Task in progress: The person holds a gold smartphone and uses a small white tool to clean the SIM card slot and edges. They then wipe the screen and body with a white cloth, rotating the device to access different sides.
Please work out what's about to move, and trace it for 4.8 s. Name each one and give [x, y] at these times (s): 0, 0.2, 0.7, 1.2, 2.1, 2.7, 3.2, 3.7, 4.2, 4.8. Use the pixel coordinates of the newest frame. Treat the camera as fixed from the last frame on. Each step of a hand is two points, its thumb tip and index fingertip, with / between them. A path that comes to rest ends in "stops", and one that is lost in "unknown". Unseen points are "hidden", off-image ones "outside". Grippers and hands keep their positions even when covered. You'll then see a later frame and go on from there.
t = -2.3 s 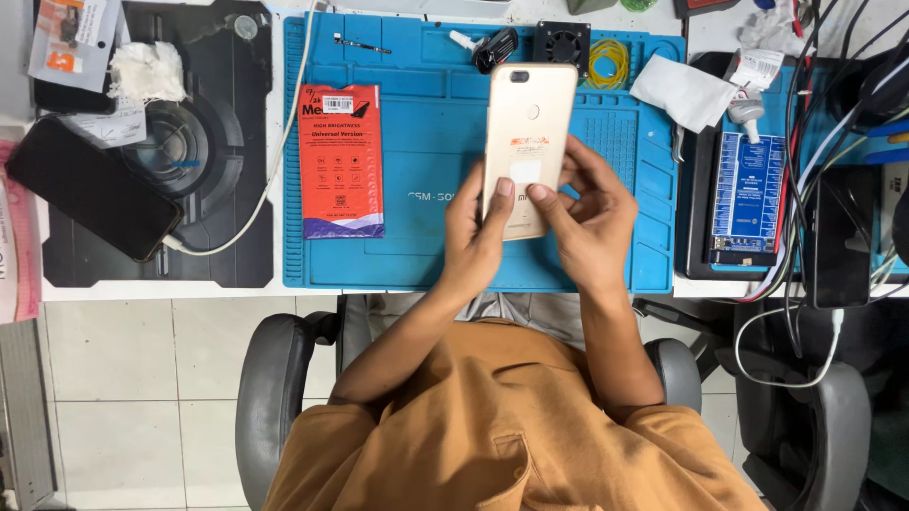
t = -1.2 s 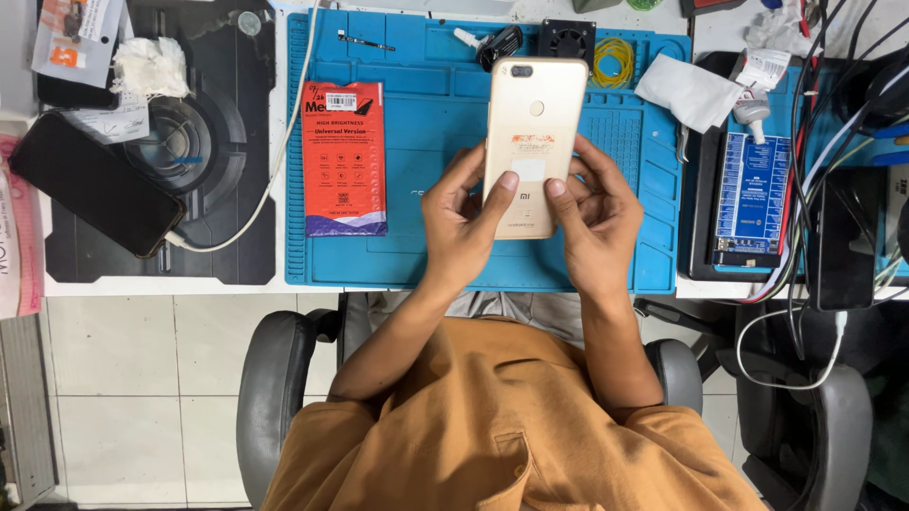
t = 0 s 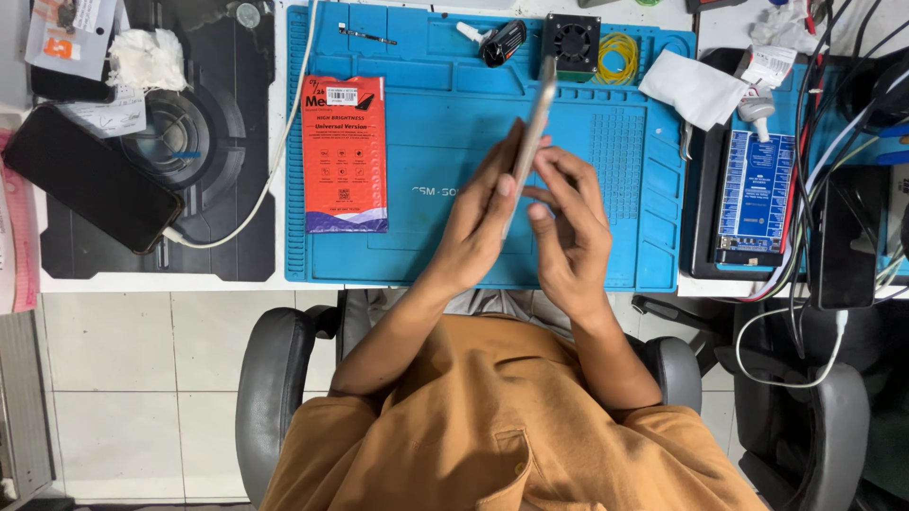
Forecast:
gold smartphone with white front: [530, 145] [526, 158] [526, 163] [529, 155] [533, 155] [540, 160] [525, 147] [526, 156] [510, 167] [500, 168]
left hand: [509, 179]/[519, 131] [484, 166]/[530, 164] [486, 159]/[511, 153] [489, 164]/[499, 131] [503, 168]/[482, 118] [506, 174]/[491, 137] [512, 180]/[500, 126] [528, 178]/[484, 109] [490, 172]/[510, 150] [495, 193]/[513, 175]
right hand: [530, 203]/[535, 159] [524, 191]/[570, 135] [529, 207]/[563, 159] [547, 182]/[566, 142] [524, 189]/[535, 158] [530, 186]/[544, 159] [518, 195]/[554, 118] [529, 196]/[542, 139] [561, 175]/[567, 156] [572, 175]/[575, 168]

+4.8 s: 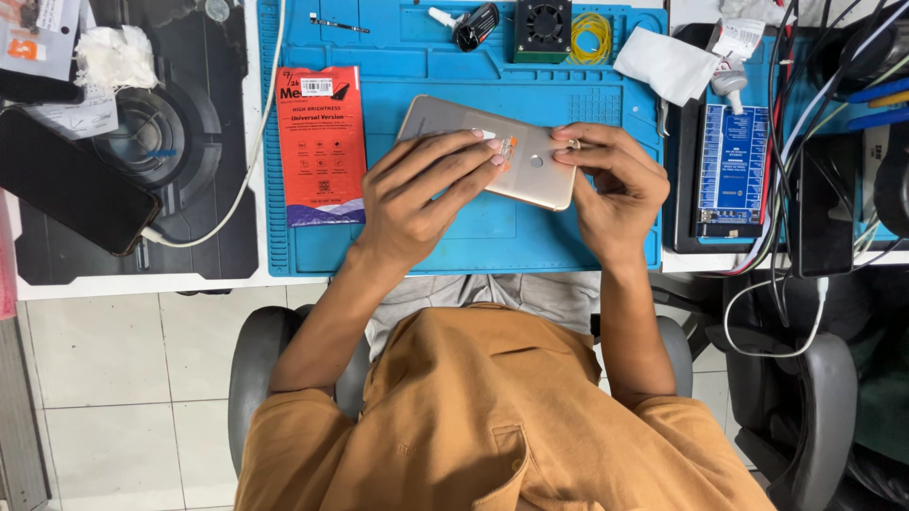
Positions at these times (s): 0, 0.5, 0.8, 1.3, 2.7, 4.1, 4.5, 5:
gold smartphone with white front: [486, 153] [489, 170] [485, 170] [476, 170] stops
left hand: [482, 177]/[498, 157] [493, 183]/[505, 151] stops
right hand: [556, 159]/[559, 151] [539, 183]/[542, 154] [608, 160]/[616, 123] unknown

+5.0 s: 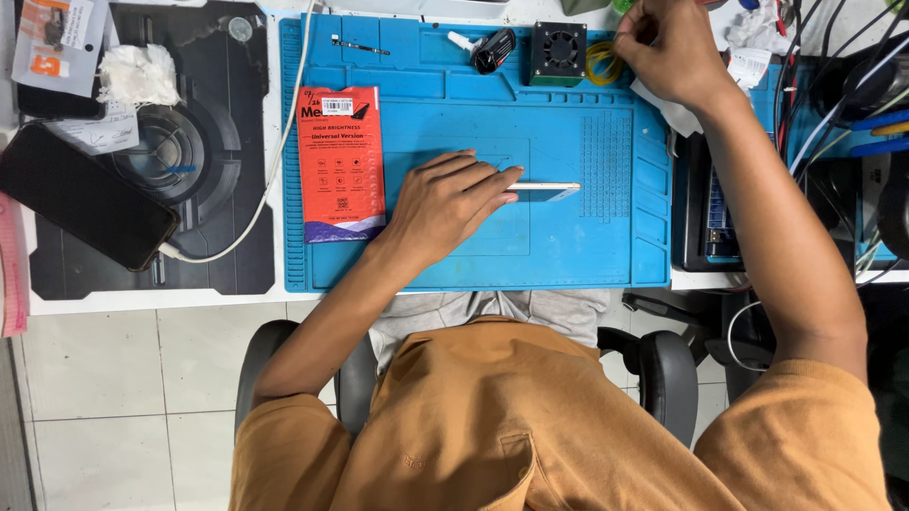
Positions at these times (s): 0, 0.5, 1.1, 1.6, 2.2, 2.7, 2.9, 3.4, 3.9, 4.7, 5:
right hand: [624, 41]/[631, 41] [631, 27]/[634, 29] [623, 35]/[626, 26] [626, 31]/[630, 23] [628, 38]/[630, 23] [567, 171]/[563, 160] [556, 179]/[544, 160] [575, 201]/[542, 170] [556, 188]/[546, 176] [651, 68]/[639, 72] unknown

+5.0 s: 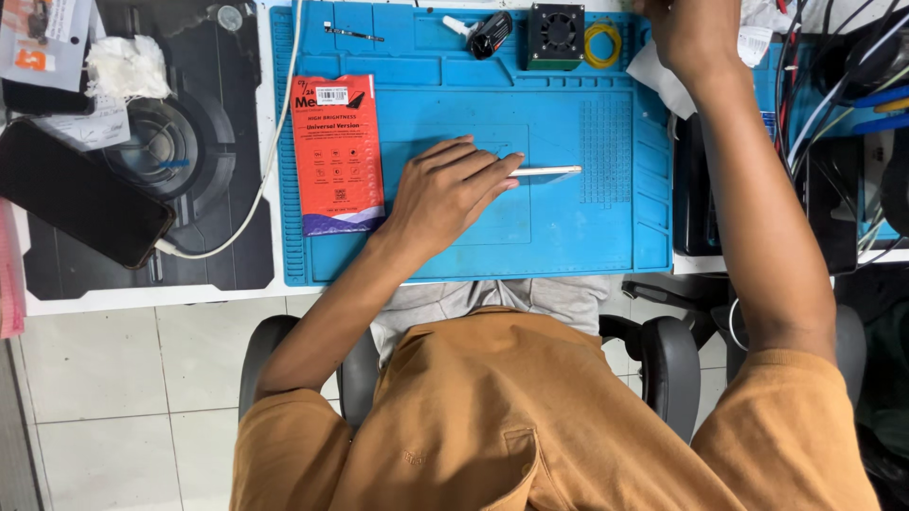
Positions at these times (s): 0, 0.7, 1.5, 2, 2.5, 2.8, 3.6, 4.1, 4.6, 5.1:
gold smartphone with white front: [496, 172] [497, 172] [496, 175] [495, 174] [496, 184] [488, 202] [483, 199] [481, 199] [484, 201] [493, 219]
small white SIM tray: hidden hidden hidden hidden hidden [539, 173] [535, 165] [533, 161] [527, 126] [526, 120]
left hand: [514, 185]/[518, 157] [514, 186]/[518, 158] [514, 187]/[518, 157] [512, 186]/[509, 146] [502, 185]/[512, 153] [499, 190]/[504, 167] [491, 188]/[493, 165] [491, 186]/[493, 164] [493, 188]/[494, 165] [494, 216]/[498, 196]

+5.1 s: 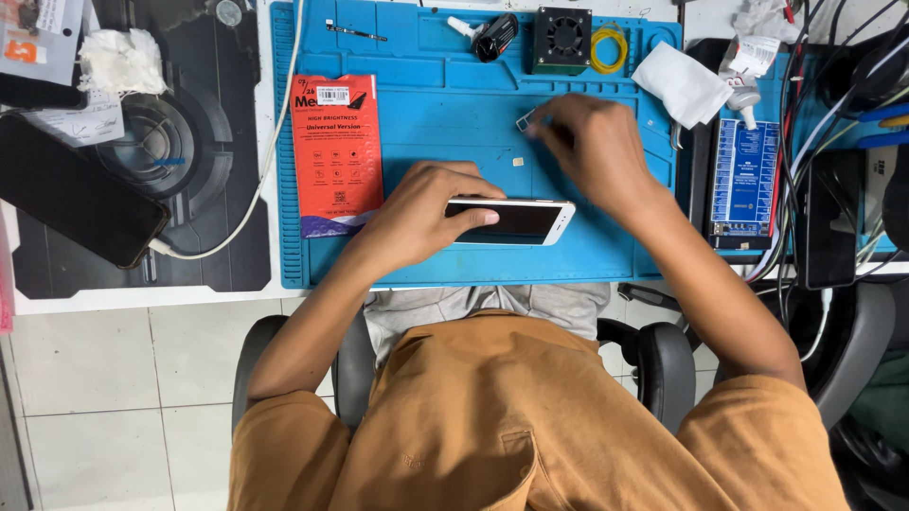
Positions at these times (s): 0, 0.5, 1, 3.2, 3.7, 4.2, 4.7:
right hand: [536, 134]/[538, 125] [527, 159]/[528, 149] [539, 129]/[530, 108] unknown

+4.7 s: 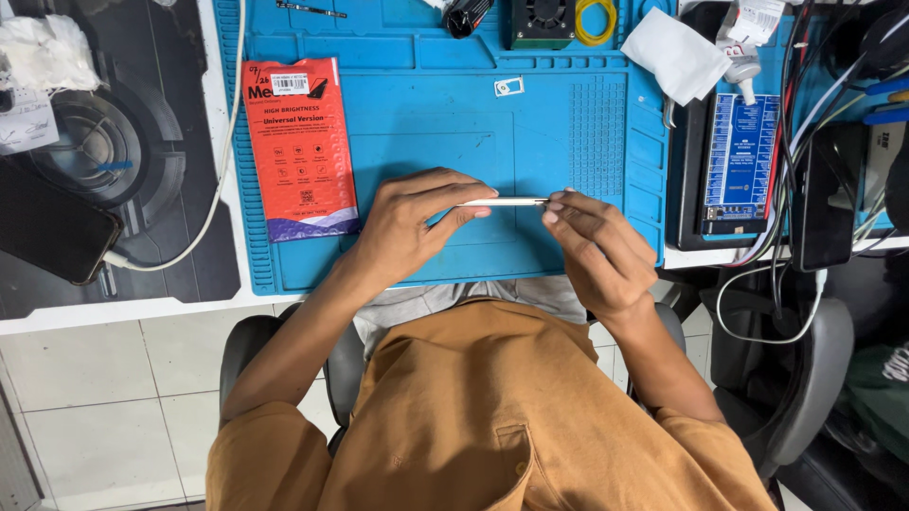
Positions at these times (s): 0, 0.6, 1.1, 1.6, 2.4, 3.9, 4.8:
left hand: [483, 215]/[488, 193] [504, 219]/[511, 190] [506, 212]/[521, 192] [505, 208]/[516, 188] [508, 212]/[515, 194] [508, 212]/[514, 196] [507, 214]/[513, 202]
right hand: [546, 210]/[553, 212] [550, 214]/[556, 213] [564, 203]/[552, 192] [561, 211]/[545, 196] [552, 207]/[561, 202] [541, 220]/[541, 211] [559, 225]/[537, 205]

